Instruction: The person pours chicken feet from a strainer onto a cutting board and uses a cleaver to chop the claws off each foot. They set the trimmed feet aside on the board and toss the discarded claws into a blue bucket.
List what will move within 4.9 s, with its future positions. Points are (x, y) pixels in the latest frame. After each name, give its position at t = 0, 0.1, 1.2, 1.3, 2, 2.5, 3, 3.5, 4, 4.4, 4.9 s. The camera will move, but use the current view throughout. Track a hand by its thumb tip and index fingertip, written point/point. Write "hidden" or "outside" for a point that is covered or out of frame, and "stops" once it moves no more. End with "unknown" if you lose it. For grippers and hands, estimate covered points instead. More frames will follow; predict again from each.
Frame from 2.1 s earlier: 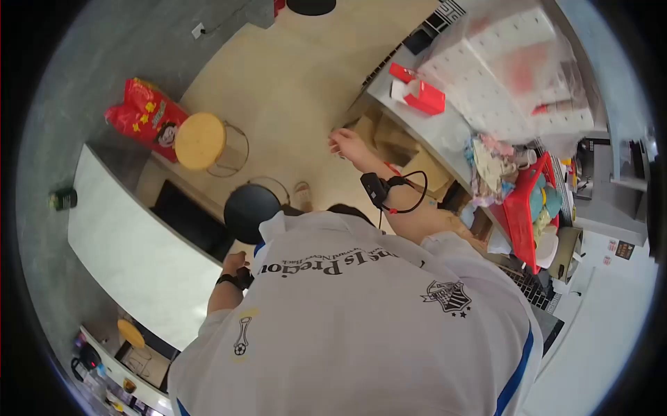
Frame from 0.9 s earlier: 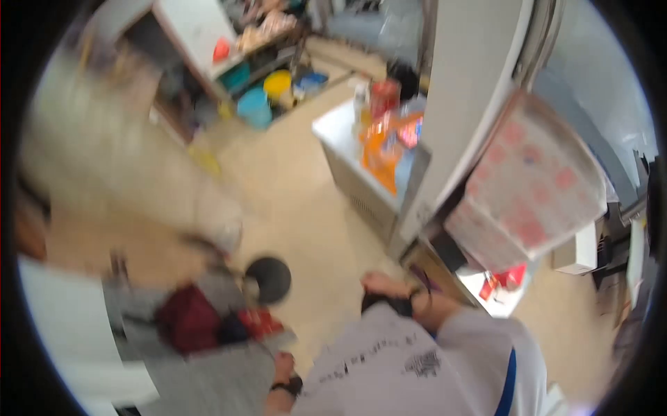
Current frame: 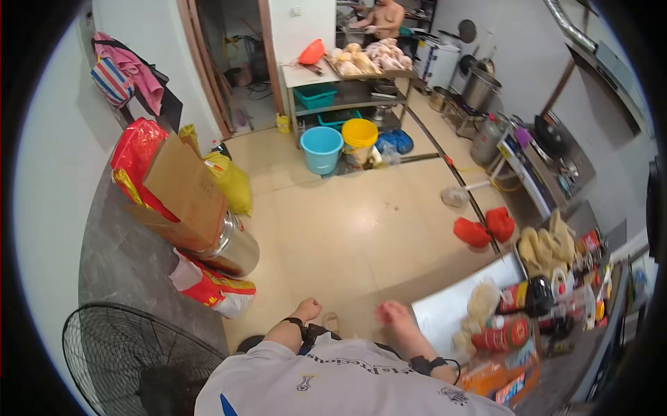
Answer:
orange plastic strainer: (312, 53) (312, 53) (312, 53) (312, 53) (312, 53) (314, 52) (313, 47) (317, 39) (325, 47) (321, 53) (321, 53)
left hand: (320, 306)/(318, 305) (305, 285)/(303, 286) (239, 187)/(237, 190) (240, 158)/(239, 161) (264, 28)/(268, 29) (286, 66)/(287, 65) (290, 65)/(291, 64) (289, 65)/(291, 63) (283, 61)/(285, 60) (283, 61)/(285, 60) (290, 65)/(291, 65)
right hand: (388, 303)/(380, 307) (409, 222)/(396, 224) (318, 5)/(317, 2) (317, 2)/(313, 0) (310, 41)/(314, 43) (314, 52)/(323, 52) (311, 50)/(319, 42) (315, 42)/(321, 33) (321, 46)/(324, 47) (319, 56)/(322, 60) (309, 75)/(315, 75)

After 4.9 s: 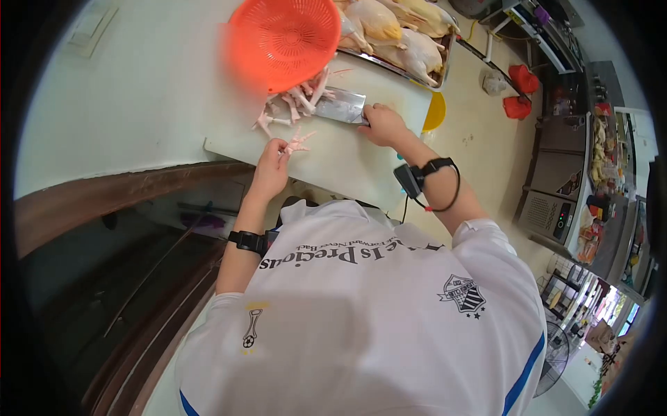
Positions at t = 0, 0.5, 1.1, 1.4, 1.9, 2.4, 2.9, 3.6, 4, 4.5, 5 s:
steel cleaver with black handle: (343, 106) (413, 124) (380, 115) (395, 98) (373, 118) (372, 134) (386, 103) (374, 112) (381, 120) (354, 108) (395, 118)
single raw chicken foot: (295, 145) (349, 138) (346, 144) (346, 144) (345, 145) (344, 152) (346, 145) (345, 147) (340, 137) (339, 136) (347, 150)
left hand: (286, 154)/(284, 147) (338, 145)/(336, 138) (331, 152)/(330, 147) (330, 151)/(330, 148) (330, 150)/(328, 148) (329, 154)/(327, 152) (328, 152)/(325, 152) (330, 157)/(325, 158) (338, 149)/(327, 151) (337, 146)/(329, 148) (331, 152)/(332, 147)
right hand: (363, 129)/(369, 118) (423, 159)/(417, 178) (385, 147)/(370, 168) (395, 138)/(378, 160) (377, 141)/(369, 166) (378, 159)/(368, 185) (387, 140)/(374, 165) (378, 140)/(367, 166) (384, 151)/(373, 175) (356, 137)/(348, 162) (396, 153)/(384, 177)

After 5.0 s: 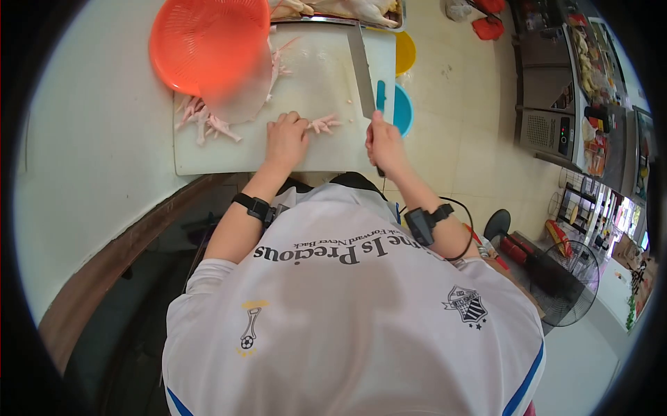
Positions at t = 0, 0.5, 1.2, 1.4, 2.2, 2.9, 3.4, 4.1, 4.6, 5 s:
steel cleaver with black handle: (363, 74) (351, 56) (377, 95) (372, 87) (352, 97) (327, 65) (340, 89) (347, 140) (370, 75) (359, 92)
single raw chicken foot: (321, 124) (325, 114) (323, 111) (325, 99) (322, 112) (329, 109) (330, 111) (269, 121) (316, 99) (332, 100)
left hand: (304, 131)/(303, 126) (302, 117)/(307, 114) (305, 110)/(307, 104) (307, 95)/(302, 86) (310, 95)/(314, 87) (316, 95)/(316, 89) (315, 99)/(319, 92) (266, 133)/(261, 129) (307, 114)/(303, 107) (316, 116)/(314, 110)
right hand: (375, 112)/(370, 142) (367, 100)/(358, 130) (391, 134)/(385, 159) (386, 125)/(378, 143) (372, 138)/(367, 158) (349, 99)/(350, 124) (364, 122)/(366, 150) (386, 152)/(398, 177) (398, 111)/(395, 137) (381, 137)/(375, 162)

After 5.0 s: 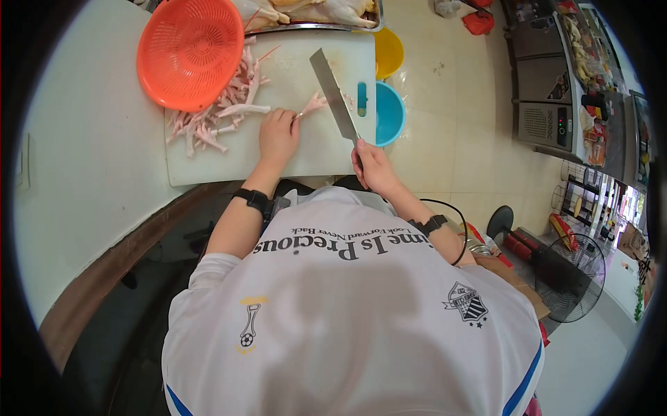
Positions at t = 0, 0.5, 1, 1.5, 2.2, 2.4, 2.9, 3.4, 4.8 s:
steel cleaver with black handle: (335, 96) (337, 92) (332, 85) (325, 84) (311, 75) (322, 75) (428, 117) (416, 99) (316, 59)
chicken foot toe piece: hidden hidden hidden hidden (335, 90) (335, 90) (376, 88) (212, 33) (201, 68)
left hand: (297, 122)/(294, 117) (308, 112)/(306, 104) (296, 120)/(294, 109) (299, 118)/(300, 111) (296, 115)/(296, 112) (298, 115)/(298, 114) (364, 91)/(372, 82) (250, 45)/(234, 33) (306, 114)/(303, 113)
right hand: (360, 139)/(356, 165) (359, 138)/(355, 162) (350, 124)/(348, 149) (344, 121)/(341, 147) (330, 107)/(330, 130) (337, 110)/(334, 138) (425, 158)/(408, 174) (424, 140)/(410, 158) (340, 102)/(339, 130)

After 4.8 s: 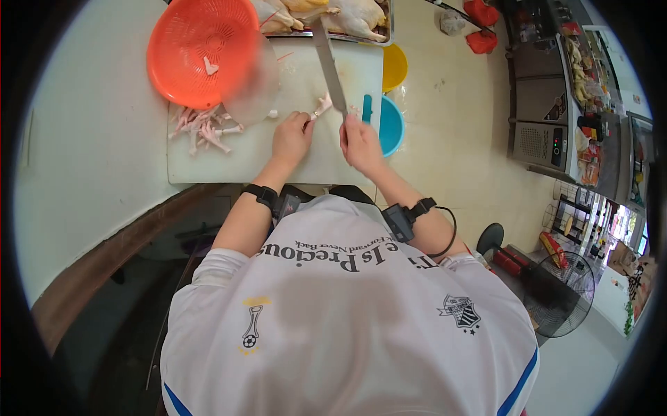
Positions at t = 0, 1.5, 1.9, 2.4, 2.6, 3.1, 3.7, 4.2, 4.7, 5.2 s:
steel cleaver with black handle: (329, 69) (370, 103) (348, 103) (359, 86) (357, 86) (343, 92) (329, 87) (346, 96) (375, 101) (358, 104)
small chicken foot piece: hidden (202, 50) (201, 66) stops
small chicken foot piece: hidden hidden hidden hidden hidden hidden (334, 106) (334, 106) (269, 66) hidden
left hand: (312, 122)/(309, 120) (242, 60)/(227, 50) (314, 115)/(306, 111) (325, 120)/(323, 111) (317, 120)/(314, 110) (320, 122)/(318, 112) (313, 121)/(312, 118) (319, 118)/(317, 110) (283, 71)/(276, 58) (319, 124)/(314, 119)
right hand: (349, 114)/(345, 140) (389, 144)/(380, 168) (371, 144)/(366, 169) (373, 130)/(366, 153) (372, 129)/(366, 152) (362, 139)/(357, 161) (346, 120)/(341, 143) (368, 138)/(361, 165) (390, 143)/(381, 168) (383, 150)/(378, 177)

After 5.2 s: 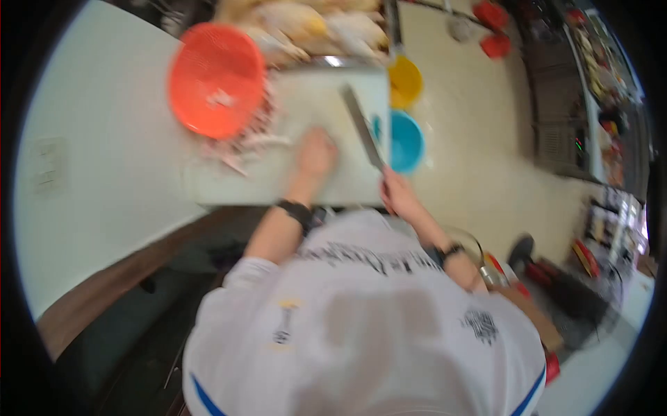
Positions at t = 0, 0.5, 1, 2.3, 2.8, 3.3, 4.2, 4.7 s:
steel cleaver with black handle: (362, 127) (400, 132) (429, 138) (460, 142) (464, 139) (429, 148) (322, 101) (311, 118)
single raw chicken foot: (329, 137) (335, 135) (390, 134) (419, 136) hidden hidden (317, 143) (317, 143)
left hand: (330, 148)/(325, 144) (332, 145)/(327, 135) (382, 140)/(381, 133) (409, 131)/(409, 131) (382, 108)/(372, 102) (329, 112)/(328, 101) (306, 155)/(300, 145) (301, 163)/(297, 152)
right hand: (389, 170)/(387, 198) (419, 172)/(408, 194) (439, 175)/(426, 196) (459, 181)/(441, 200) (457, 176)/(437, 193) (421, 185)/(400, 199) (347, 146)/(342, 170) (330, 151)/(337, 176)

